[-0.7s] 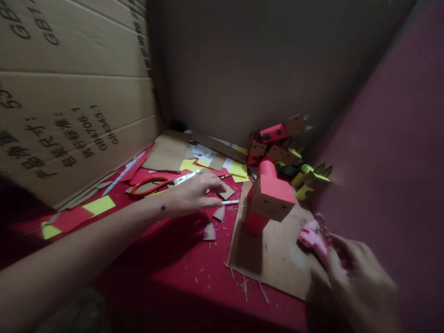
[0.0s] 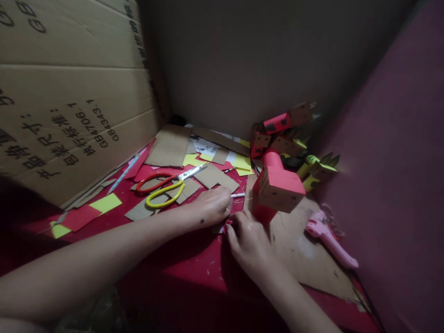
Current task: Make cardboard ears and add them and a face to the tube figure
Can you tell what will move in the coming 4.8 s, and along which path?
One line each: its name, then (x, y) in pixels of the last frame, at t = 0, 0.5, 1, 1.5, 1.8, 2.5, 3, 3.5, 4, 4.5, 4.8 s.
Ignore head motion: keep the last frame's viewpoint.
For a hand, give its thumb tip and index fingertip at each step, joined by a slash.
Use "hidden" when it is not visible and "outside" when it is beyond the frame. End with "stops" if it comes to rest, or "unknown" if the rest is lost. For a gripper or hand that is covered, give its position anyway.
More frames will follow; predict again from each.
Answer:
pointed cardboard ear: hidden hidden hidden hidden (233, 158) (281, 156) (282, 159) (282, 162) stops
pointed cardboard ear: (208, 231) (202, 234) (195, 240) (200, 241) (332, 191) (311, 166) (307, 165) (302, 167) stops
left hand: (228, 209)/(229, 206) (225, 182)/(225, 187) (227, 181)/(227, 185) (227, 182)/(224, 186) (239, 164)/(238, 169) (282, 157)/(282, 158) (283, 161)/(284, 163) (282, 165)/(286, 168) (280, 165)/(284, 169) stops
right hand: (231, 225)/(227, 224) (218, 229)/(212, 228) (207, 255)/(202, 246) (210, 243)/(204, 242) (325, 198)/(321, 193) (308, 167)/(305, 168) (305, 166)/(301, 167) (301, 167)/(297, 167) stops

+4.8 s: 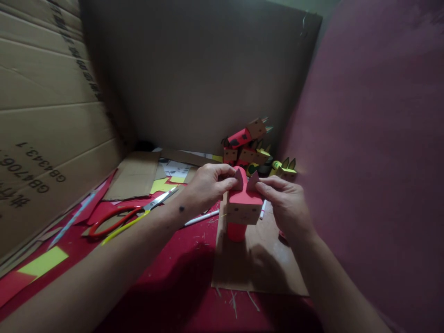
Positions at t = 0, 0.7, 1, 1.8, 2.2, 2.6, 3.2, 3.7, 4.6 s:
left hand: (238, 183)/(243, 186) (237, 178)/(238, 181) (236, 181)/(237, 186) (237, 182)/(237, 187) (236, 170)/(234, 181) (252, 169)/(248, 166) (258, 177)/(257, 188) (261, 175)/(258, 180) (219, 190)/(217, 190)
right hand: (254, 183)/(253, 180) (252, 184)/(252, 181) (253, 181)/(252, 184) (254, 184)/(254, 184) (257, 184)/(255, 181) (253, 205)/(257, 185) (248, 198)/(250, 184) (250, 197)/(251, 185) (263, 197)/(257, 189)

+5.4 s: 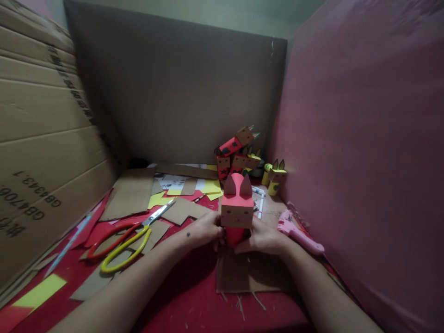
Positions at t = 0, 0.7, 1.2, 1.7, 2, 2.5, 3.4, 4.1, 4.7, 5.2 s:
red tube figure with box head: (237, 211) (241, 205) (240, 204) (239, 204) (238, 203) stops
white marker with green tip: hidden hidden (211, 221) (195, 230) (195, 223) (194, 219) (192, 217) (194, 217) (195, 226) (201, 227)
left hand: (223, 236)/(232, 231) (222, 218)/(220, 211) (213, 221)/(212, 215) (210, 218)/(210, 220) (208, 213)/(207, 214) (211, 212)/(206, 212) (209, 206)/(209, 210) (214, 204)/(215, 204) (223, 222)/(219, 216) (225, 225)/(219, 220)
right hand: (237, 254)/(226, 231) (235, 239)/(232, 221) (235, 238)/(232, 220) (235, 237)/(232, 220) (235, 238)/(232, 221) (238, 242)/(229, 213) (247, 223)/(238, 215) (238, 236)/(232, 213) (232, 238)/(227, 223) (251, 233)/(233, 216)

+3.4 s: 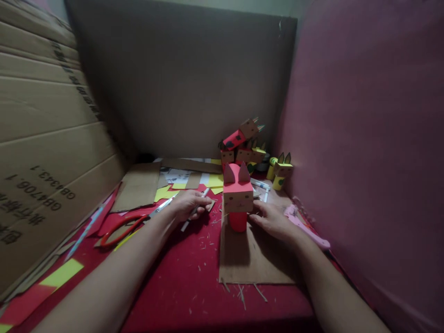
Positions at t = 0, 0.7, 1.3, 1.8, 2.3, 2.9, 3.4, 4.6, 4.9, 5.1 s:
red tube figure with box head: (238, 198) (237, 198) (234, 200) (235, 197) (229, 197) (230, 199) (239, 201) (238, 202) (236, 202) (241, 201)
white marker with green tip: (195, 210) (198, 209) (204, 217) (208, 218) (204, 221) (198, 210) (201, 211) (200, 215) (203, 207) (210, 207)
left hand: (212, 200)/(212, 204) (216, 198)/(218, 198) (224, 216)/(220, 210) (226, 219)/(220, 214) (225, 220)/(222, 212) (216, 207)/(210, 205) (218, 198)/(220, 199) (220, 210)/(217, 207) (218, 187)/(221, 186) (229, 196)/(225, 177)
right hand: (250, 217)/(240, 209) (239, 230)/(234, 207) (234, 232)/(229, 217) (253, 227)/(236, 210) (230, 225)/(230, 209) (232, 227)/(228, 206) (237, 230)/(236, 219) (234, 230)/(234, 218) stops

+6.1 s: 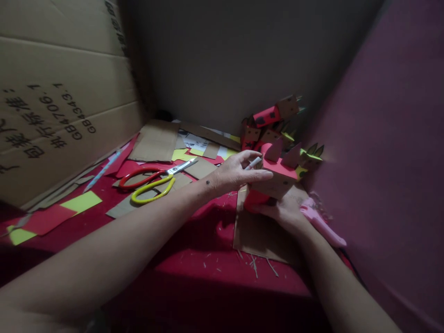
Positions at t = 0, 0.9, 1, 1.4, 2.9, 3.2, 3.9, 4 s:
white marker with green tip: (250, 166) (248, 166) (247, 167) (238, 175) (209, 167) (245, 212) (276, 226) (288, 244)
left hand: (272, 175)/(264, 158) (267, 177)/(261, 164) (267, 179)/(262, 162) (255, 191)/(261, 166) (218, 151)/(224, 171) (259, 209)/(251, 224) (256, 234)/(248, 242) (258, 237)/(248, 252)
right hand: (253, 204)/(250, 192) (270, 212)/(256, 198) (271, 209)/(259, 197) (274, 203)/(263, 191) (296, 179)/(293, 178) (282, 214)/(274, 200) (274, 223)/(266, 223) (270, 225)/(259, 238)

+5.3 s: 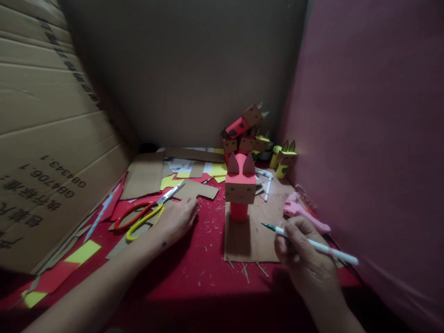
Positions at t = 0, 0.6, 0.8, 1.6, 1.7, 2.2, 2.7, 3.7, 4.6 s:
white marker with green tip: (312, 244) (310, 249) (308, 250) (302, 252) (302, 252) (298, 253) (301, 256) (301, 258) (298, 253)
right hand: (284, 223)/(289, 235) (288, 221)/(289, 238) (284, 224)/(285, 241) (276, 231)/(279, 243) (275, 232)/(278, 244) (272, 233)/(272, 246) (275, 237)/(275, 250) (272, 243)/(274, 249) (275, 241)/(277, 241)

